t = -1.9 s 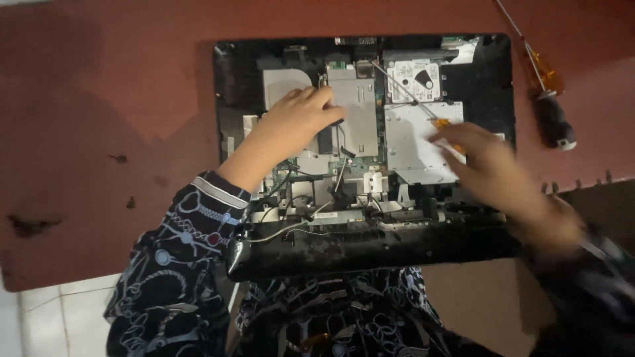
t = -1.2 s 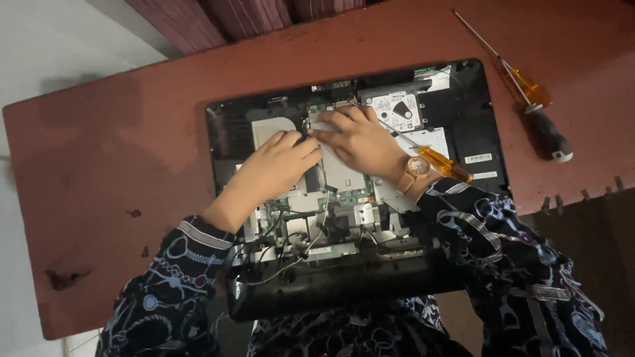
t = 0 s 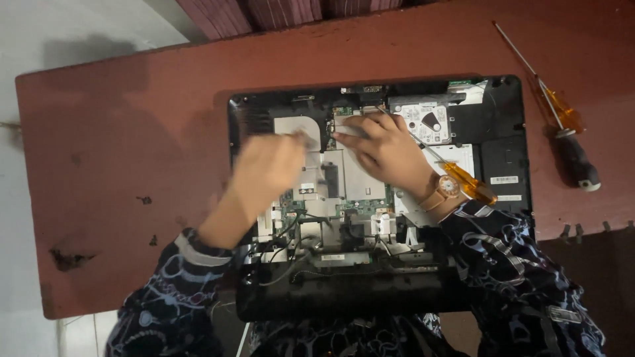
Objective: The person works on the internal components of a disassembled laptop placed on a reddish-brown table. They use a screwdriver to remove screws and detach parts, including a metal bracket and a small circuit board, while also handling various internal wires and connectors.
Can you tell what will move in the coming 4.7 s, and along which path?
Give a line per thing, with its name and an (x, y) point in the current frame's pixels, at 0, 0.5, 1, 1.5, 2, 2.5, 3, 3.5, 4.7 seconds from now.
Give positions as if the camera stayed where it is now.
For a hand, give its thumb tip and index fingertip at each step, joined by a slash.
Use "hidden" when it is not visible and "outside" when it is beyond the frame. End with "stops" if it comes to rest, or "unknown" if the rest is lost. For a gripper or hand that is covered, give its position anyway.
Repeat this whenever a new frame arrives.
long screwdriver with orange handle: (446, 166) (446, 166) (446, 166) (490, 167) (379, 291) (368, 282) (357, 282) (329, 300) (300, 309)
gray display cable with yellow connector: (315, 170) (266, 137) (248, 134) stops
left hand: (292, 147)/(299, 147) (245, 130)/(264, 115) (316, 254)/(320, 223) (277, 242)/(276, 225) (298, 272)/(289, 256) (298, 269)/(289, 267) (296, 271)/(289, 268) (296, 271)/(291, 269) (306, 286)/(312, 287)
right hand: (357, 149)/(335, 138) (355, 147)/(337, 137) (398, 156)/(390, 142) (521, 192)/(521, 174) (437, 297)/(380, 279) (406, 291)/(393, 288) (403, 307)/(358, 286) outside/(346, 330) (315, 339)/(295, 282)

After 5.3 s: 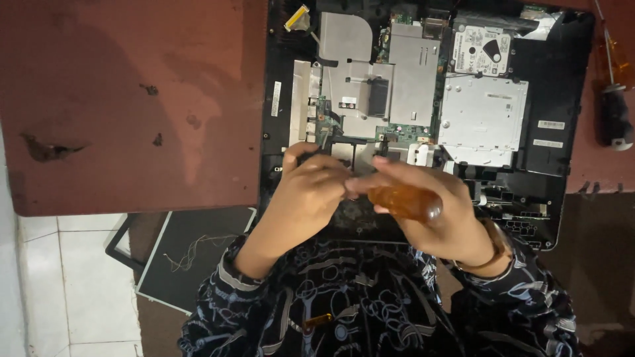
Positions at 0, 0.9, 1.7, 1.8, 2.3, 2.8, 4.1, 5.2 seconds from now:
long screwdriver with orange handle: (379, 195) (406, 182) (477, 148) (470, 154) (430, 143) (459, 140) (509, 209) (463, 198)
left hand: (351, 187)/(350, 195) (307, 185)/(306, 181) (337, 204)/(330, 188) (327, 203)/(323, 195) (193, 158)/(184, 170) (188, 156)/(187, 167) (385, 216)/(381, 193) (462, 200)/(488, 147)
right hand: (376, 207)/(374, 172) (370, 191)/(360, 178) (391, 174)/(378, 176) (384, 179)/(373, 178) (359, 172)/(354, 171) (380, 170)/(374, 166) (435, 186)/(435, 181) (464, 188)/(431, 176)

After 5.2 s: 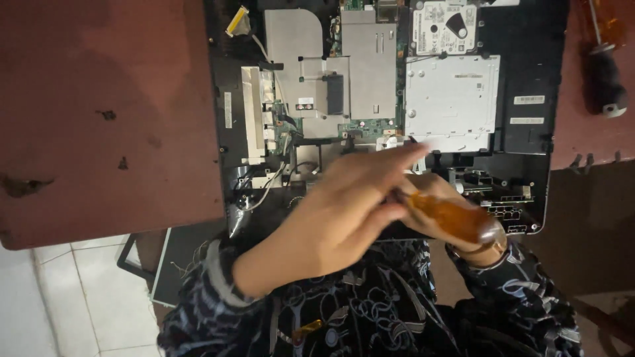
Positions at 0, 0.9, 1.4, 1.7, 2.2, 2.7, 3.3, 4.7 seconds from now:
long screwdriver with orange handle: (415, 200) (450, 198) (435, 184) (449, 195) (451, 213) (472, 200) (471, 204) (394, 218)
left hand: (405, 208)/(413, 154) (440, 218)/(475, 176) (409, 254)/(429, 162) (356, 213)/(359, 181) (354, 225)/(355, 201) (354, 218)/(353, 198) (353, 218)/(353, 201) (138, 192)/(141, 188)
right hand: (427, 185)/(391, 176) (414, 165)/(398, 152) (400, 188)/(384, 173) (394, 187)/(389, 174) (384, 194)/(380, 173) (399, 190)/(391, 183) (393, 190)/(391, 186) (317, 206)/(314, 207)

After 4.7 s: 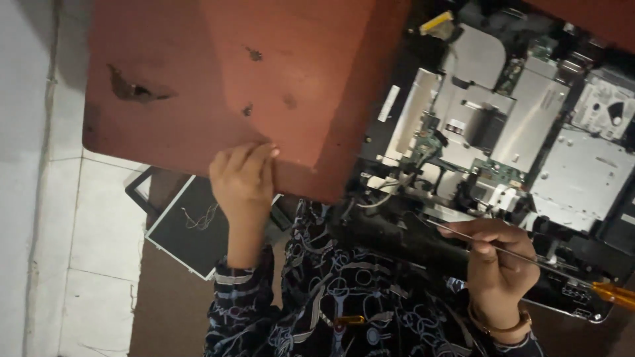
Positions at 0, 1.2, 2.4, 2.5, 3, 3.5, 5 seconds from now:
long screwdriver with orange handle: (598, 289) outside (574, 289) (529, 304) (406, 271) (457, 283) (622, 250)
small narrow circuit board: (449, 213) (449, 213) (349, 183) (306, 161) (206, 114) (204, 51) (204, 51)
left hand: (268, 148)/(272, 146) (387, 182)/(397, 177) (332, 200)/(338, 189) (284, 187)/(282, 186) (205, 156)/(182, 142) (249, 204)/(232, 188) (458, 123)/(493, 119)
right hand: (481, 239)/(471, 238) (607, 242)/(597, 242) (557, 267)/(545, 253) (514, 272)/(502, 262) (387, 248)/(371, 243) (428, 236)/(431, 201) (532, 188)/(534, 185)

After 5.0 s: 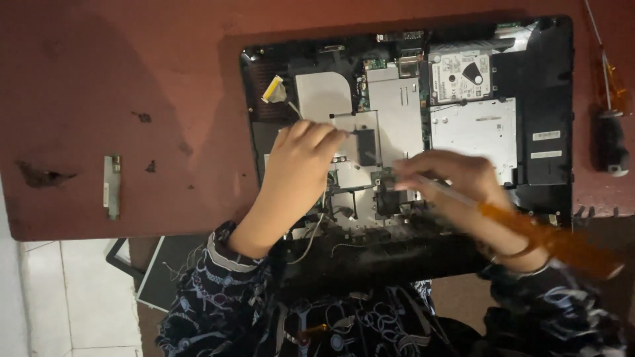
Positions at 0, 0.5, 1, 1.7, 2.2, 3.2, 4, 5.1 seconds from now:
long screwdriver with orange handle: (487, 210) (453, 167) (466, 127) (470, 143) (454, 158) (457, 137) (418, 99) (405, 108)
left hand: (323, 151)/(347, 135) (357, 162)/(367, 145) (360, 155)/(361, 144) (360, 153)/(361, 141) (363, 150)/(359, 153) (372, 174)/(368, 130) (369, 112)/(381, 127) (382, 115)/(391, 126)
right hand: (397, 185)/(399, 180) (416, 113)/(416, 94) (412, 117)/(399, 114) (413, 135)/(402, 126) (437, 149)/(394, 132) (580, 155)/(525, 132) (498, 116)/(472, 72) (488, 111)/(420, 90)

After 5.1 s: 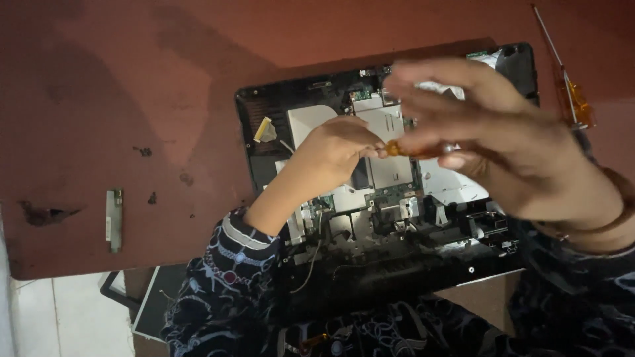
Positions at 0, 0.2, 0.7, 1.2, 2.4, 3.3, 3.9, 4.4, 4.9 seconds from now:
long screwdriver with orange handle: (395, 148) (400, 147) (400, 151) (406, 159) (406, 153) (404, 150) (402, 150) (400, 149) (398, 141)
left hand: (374, 149)/(383, 158) (381, 151)/(382, 156) (383, 154)/(382, 156) (380, 154)/(394, 156) (395, 164)/(379, 159) (383, 154)/(372, 157) (388, 151)/(376, 161) (385, 152)/(383, 157) (392, 156)/(371, 156)
right hand: (467, 156)/(408, 146) (421, 167)/(423, 118) (451, 154)/(441, 155) (471, 188)/(415, 165) (430, 175)/(424, 125) (427, 209)/(414, 147) (422, 169)/(435, 137) (439, 178)/(427, 133) (434, 144)/(442, 105)

